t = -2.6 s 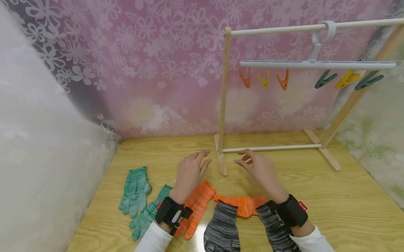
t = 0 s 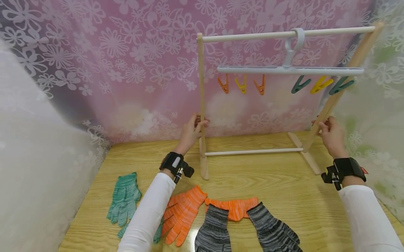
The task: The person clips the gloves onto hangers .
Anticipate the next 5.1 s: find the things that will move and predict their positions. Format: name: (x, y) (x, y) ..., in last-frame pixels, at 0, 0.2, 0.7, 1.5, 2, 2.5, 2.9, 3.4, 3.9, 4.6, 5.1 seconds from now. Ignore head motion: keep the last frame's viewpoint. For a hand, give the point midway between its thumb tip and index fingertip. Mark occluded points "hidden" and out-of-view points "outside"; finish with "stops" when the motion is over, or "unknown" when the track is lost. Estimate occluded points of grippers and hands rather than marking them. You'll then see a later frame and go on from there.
wooden drying rack: (270, 98) (266, 98) (257, 99) (243, 101) (231, 101) (224, 102) (219, 104) (216, 105) (214, 105) stops
white hanger with colored clips: (288, 70) (285, 71) (273, 73) (256, 75) (245, 75) (237, 76) (232, 78) (227, 80) (228, 79) (225, 80) (223, 80)
left hand: (210, 119) (206, 120) (197, 121) (184, 122) (174, 123) (166, 126) (161, 128) (157, 130) (155, 130) stops
right hand: (320, 119) (317, 120) (311, 122) (299, 124) (289, 125) (282, 125) (279, 126) (277, 127) (275, 130) stops

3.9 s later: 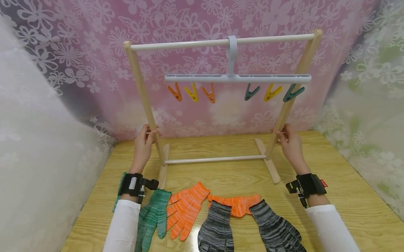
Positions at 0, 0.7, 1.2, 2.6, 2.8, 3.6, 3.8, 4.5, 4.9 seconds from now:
left hand: (160, 128) (159, 129) (158, 129) (279, 117) (285, 112) (301, 110) (304, 114) (300, 120) (295, 125)
right hand: (278, 128) (278, 129) (277, 129) (294, 136) (295, 139) (277, 176) (273, 186) (260, 209) (259, 212)

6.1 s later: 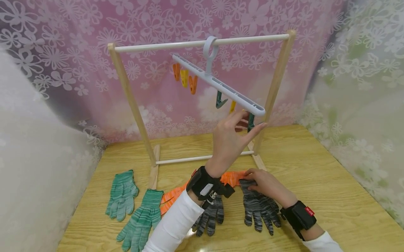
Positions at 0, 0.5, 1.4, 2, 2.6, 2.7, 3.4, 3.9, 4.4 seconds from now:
dark gray striped glove: (260, 204) (260, 204) (259, 206) (259, 202) (255, 192) (254, 190) (246, 175) (245, 169) (245, 160)
left hand: (263, 121) (260, 123) (256, 124) (256, 124) (255, 124) stops
right hand: (248, 184) (254, 178) (253, 184) (253, 179) (251, 171) (250, 170) (246, 159) (245, 154) (247, 143)

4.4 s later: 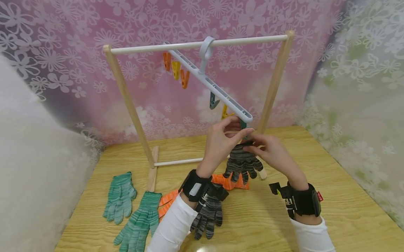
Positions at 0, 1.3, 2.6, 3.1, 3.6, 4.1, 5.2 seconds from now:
dark gray striped glove: (243, 162) (245, 156) (248, 156) (248, 154) (249, 152) (251, 152) (253, 145)
right hand: (245, 145) (250, 141) (252, 138) (252, 136) (252, 134) (254, 133) (263, 123)

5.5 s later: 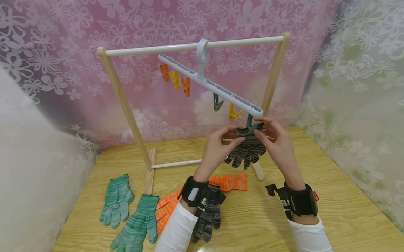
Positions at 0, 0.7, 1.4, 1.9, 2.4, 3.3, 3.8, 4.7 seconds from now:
left hand: (246, 134) (230, 123) (240, 110) (244, 108) (245, 109) (242, 111) stops
right hand: (258, 125) (271, 118) (275, 121) (273, 132) (249, 168) (243, 183) (242, 180) (245, 172)

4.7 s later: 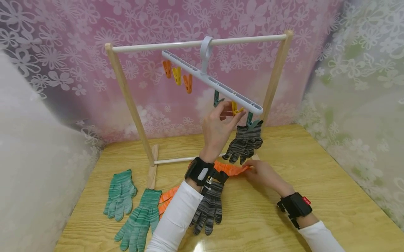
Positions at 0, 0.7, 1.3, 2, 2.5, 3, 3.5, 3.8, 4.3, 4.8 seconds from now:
orange knit glove: (230, 169) (228, 162) (232, 160) (234, 136) (233, 137) (233, 139) (231, 140) (230, 138) stops
right hand: (246, 169) (256, 148) (256, 138) (252, 122) (252, 120) (251, 122) (245, 118) stops

